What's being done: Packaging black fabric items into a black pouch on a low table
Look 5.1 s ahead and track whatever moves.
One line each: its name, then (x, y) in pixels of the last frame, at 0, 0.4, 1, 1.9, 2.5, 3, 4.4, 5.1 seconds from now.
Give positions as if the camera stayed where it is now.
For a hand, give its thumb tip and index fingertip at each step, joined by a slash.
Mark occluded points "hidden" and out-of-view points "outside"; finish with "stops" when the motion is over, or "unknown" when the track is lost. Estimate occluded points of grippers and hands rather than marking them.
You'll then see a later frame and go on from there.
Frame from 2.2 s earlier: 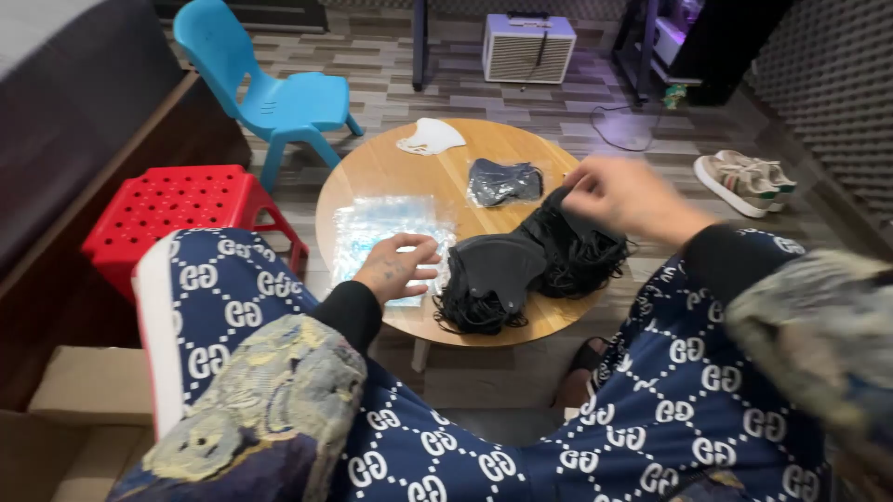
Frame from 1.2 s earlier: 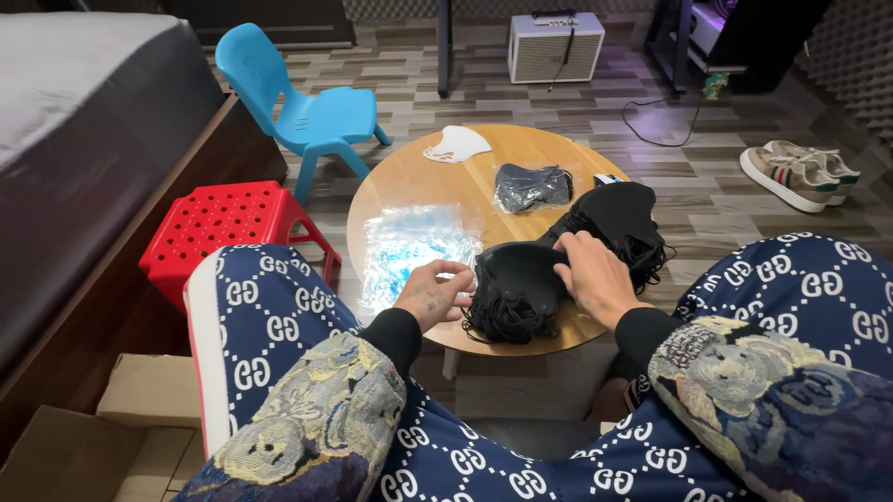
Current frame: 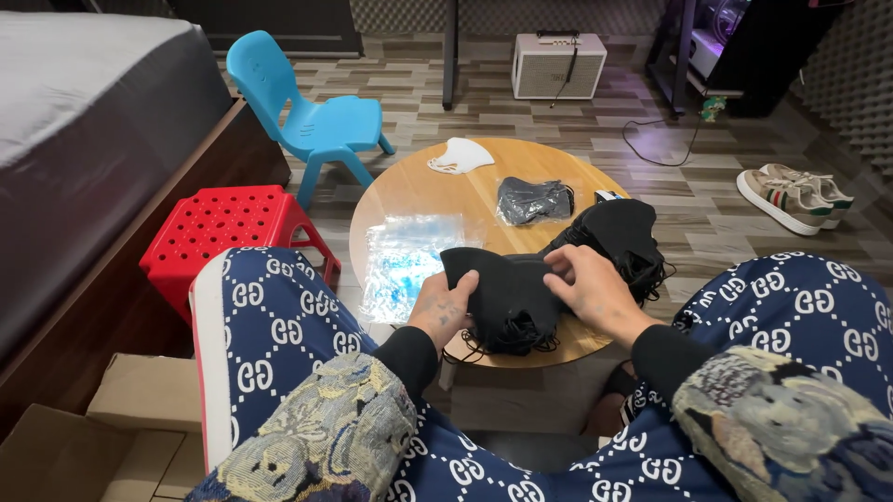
bunch of black fabric masks: (488, 289) (484, 287) (481, 289) (490, 288) (508, 294) (520, 297) (486, 294) (486, 294)
black fabric mask: (537, 275) (537, 275) (537, 276) (517, 295) hidden hidden hidden hidden
left hand: (478, 268)/(475, 280) (474, 268)/(469, 279) (473, 268)/(469, 280) (489, 260)/(492, 280) (488, 246)/(488, 266) (488, 252)/(489, 245) (481, 275)/(471, 287) (479, 275)/(471, 284)
right hand: (550, 281)/(550, 263) (546, 296)/(553, 259) (555, 279)/(561, 263) (536, 268)/(536, 262) (529, 258)/(528, 254) (547, 264)/(536, 264) (539, 304)/(546, 260) (557, 275)/(558, 267)

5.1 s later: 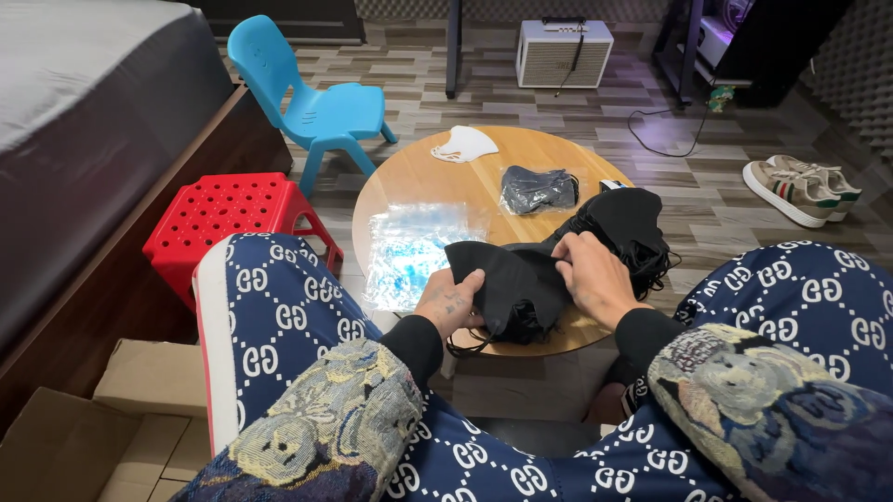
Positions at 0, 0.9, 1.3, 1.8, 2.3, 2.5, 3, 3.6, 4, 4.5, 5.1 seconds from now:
bunch of black fabric masks: (490, 283) (490, 277) (505, 281) (515, 283) (524, 282) (523, 283) (507, 279) (487, 282) (489, 284) (486, 283) (484, 270)
black fabric mask: (541, 271) (521, 290) (520, 281) hidden hidden hidden hidden hidden hidden hidden hidden
black fabric mask: hidden hidden hidden hidden hidden hidden hidden (535, 268) (535, 268) (543, 260) (544, 302)
left hand: (482, 265)/(474, 275) (494, 259)/(488, 277) (514, 264)/(515, 286) (504, 246)/(507, 269) (489, 235)/(496, 230) (486, 235)/(493, 230) (503, 264)/(497, 282) (480, 263)/(473, 272) (481, 265)/(474, 276) (481, 262)/(473, 275) (492, 257)/(483, 271)
right hand: (560, 267)/(562, 258) (547, 264)/(540, 257) (536, 259)/(541, 254) (534, 249)/(533, 249) (546, 252)/(532, 263) (542, 252)/(527, 263) (532, 244)/(525, 253) (548, 295)/(555, 253) (555, 285)/(567, 250) (567, 256)/(568, 243) (575, 266)/(556, 279)

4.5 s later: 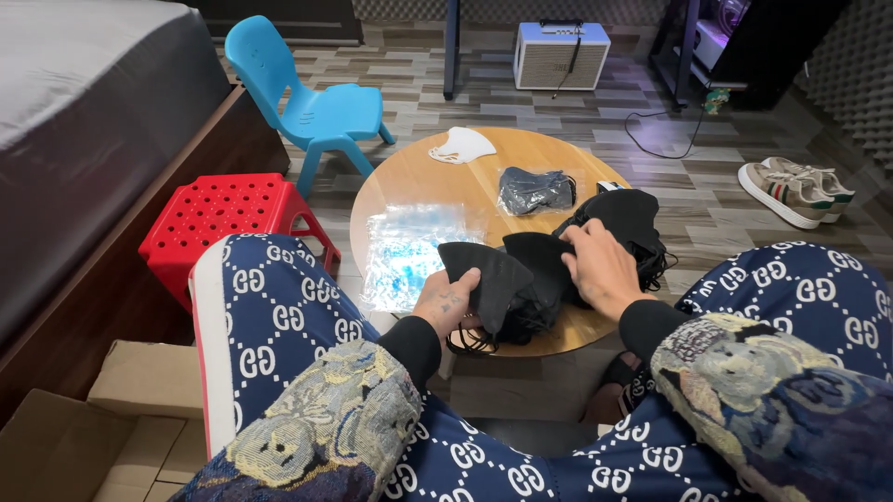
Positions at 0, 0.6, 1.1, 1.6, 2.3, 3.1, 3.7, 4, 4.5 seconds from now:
bunch of black fabric masks: (484, 283) (483, 270) (503, 281) (514, 284) (518, 283) (487, 283) stops
black fabric mask: (541, 261) (542, 302) (515, 283) hidden hidden hidden hidden hidden hidden
left hand: (479, 263)/(471, 275) (490, 257)/(481, 271) (506, 269)/(506, 275) (503, 247)/(507, 271) (479, 233)/(494, 230) (484, 262)/(469, 271) (485, 266)/(472, 274) stops
right hand: (565, 256)/(566, 243) (573, 266)/(554, 280) (546, 268)/(550, 267) (545, 257)/(550, 255) (543, 255)/(523, 262) (541, 277)/(539, 260) (552, 291)/(553, 254) (551, 297)/(557, 247) (563, 270)/(569, 246)

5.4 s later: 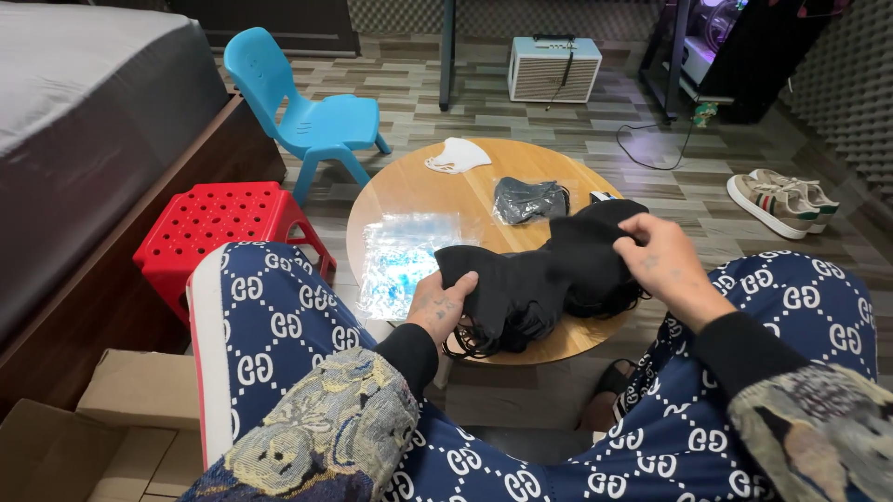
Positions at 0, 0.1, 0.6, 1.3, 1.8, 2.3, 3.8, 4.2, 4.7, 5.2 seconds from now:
bunch of black fabric masks: (483, 287) (479, 287) (495, 289) (508, 292) (513, 291) (512, 289) (480, 288) (478, 288) (479, 276) (499, 287)
black fabric mask: (589, 258) (567, 286) (508, 290) hidden hidden hidden hidden hidden hidden hidden
black fabric mask: hidden hidden hidden hidden hidden hidden (532, 277) (540, 270) (591, 294) (519, 287)
left hand: (478, 269)/(467, 276) (475, 267)/(466, 276) (494, 269)/(492, 271) (490, 253)/(494, 267) (469, 239)/(488, 234) (498, 240)/(501, 258) (470, 277)/(461, 287) (472, 275)/(464, 287) (475, 262)/(468, 275) (500, 268)/(502, 284)
right hand: (621, 244)/(615, 232) (605, 266)/(590, 264) (538, 273)/(540, 266) (533, 255)/(528, 261) (537, 255)/(521, 265) (534, 249)/(524, 258) (550, 289)/(555, 257) (557, 261)/(555, 248) (608, 259)/(595, 265) (545, 265)/(549, 259)

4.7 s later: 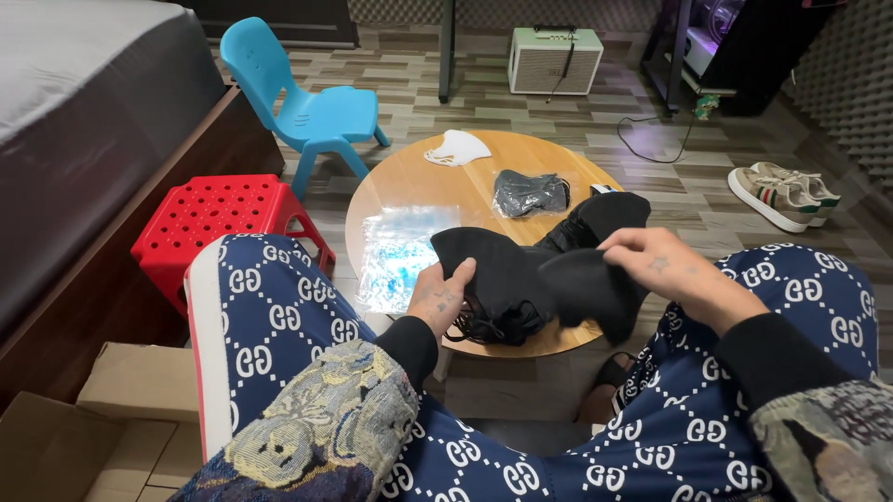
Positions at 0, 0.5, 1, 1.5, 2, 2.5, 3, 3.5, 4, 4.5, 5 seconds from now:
bunch of black fabric masks: (480, 271) (500, 282) (512, 285) (518, 281) (517, 283) (511, 283) (484, 282) (484, 281) (487, 276) (488, 264) (504, 279)
black fabric mask: (592, 289) (519, 282) hidden hidden hidden hidden hidden hidden hidden hidden hidden
black fabric mask: hidden hidden hidden hidden hidden hidden (532, 272) (532, 272) (554, 261) (546, 297) (518, 281)
left hand: (476, 256)/(469, 270) (501, 262)/(502, 279) (503, 228)/(492, 259) (474, 224)/(481, 220) (474, 231)/(490, 228) (505, 267)/(506, 278) (484, 266)/(471, 271) (483, 264)/(473, 270) (482, 261)/(472, 265) (494, 256)/(485, 261) (504, 257)/(503, 261)
right hand: (610, 254)/(597, 259) (546, 259)/(550, 253) (545, 256)/(550, 255) (547, 246)/(535, 254) (540, 246)/(525, 259) (531, 237)/(523, 249) (542, 287)/(546, 255) (544, 288)/(554, 250) (571, 241)/(571, 233) (566, 259)/(550, 263) (540, 256)/(545, 255)

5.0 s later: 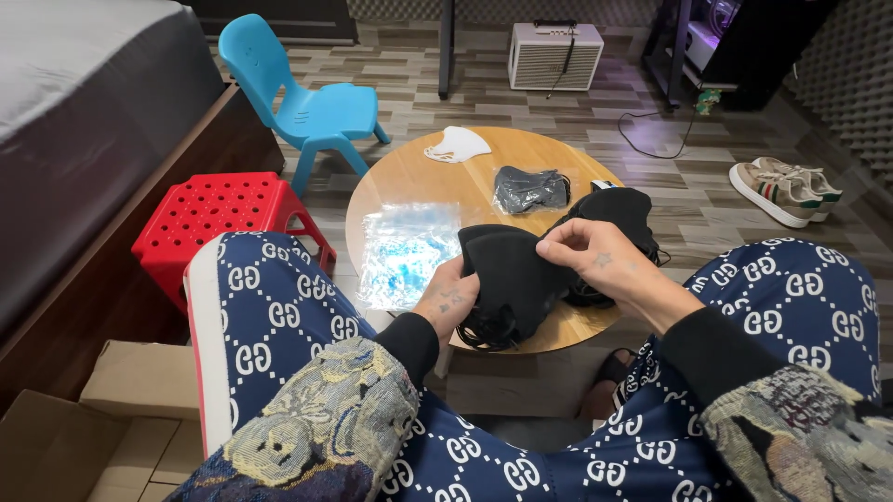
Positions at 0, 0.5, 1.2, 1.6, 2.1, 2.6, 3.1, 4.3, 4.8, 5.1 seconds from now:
bunch of black fabric masks: (502, 275) (512, 279) (518, 282) (515, 274) (479, 272) (478, 272) (479, 272) (478, 263) (499, 271) (510, 276)
black fabric mask: hidden hidden hidden hidden hidden (529, 269) (529, 269) (536, 296) (512, 271) hidden
left hand: (502, 252)/(501, 257) (494, 215)/(493, 244) (476, 227)/(492, 227) (513, 250)/(511, 263) (470, 262)/(460, 270) (474, 262)/(461, 269) (475, 262)/(461, 270) (477, 260)/(469, 268) (499, 259)/(495, 264) (486, 210)/(490, 245)
right hand: (538, 251)/(543, 250) (533, 248)/(541, 247) (536, 246)/(520, 260) (532, 231)/(524, 242) (537, 288)/(531, 272) (540, 295)/(544, 250) (544, 294)/(552, 245) (566, 269)/(551, 277) (540, 252)/(549, 251) (542, 250)/(552, 249)

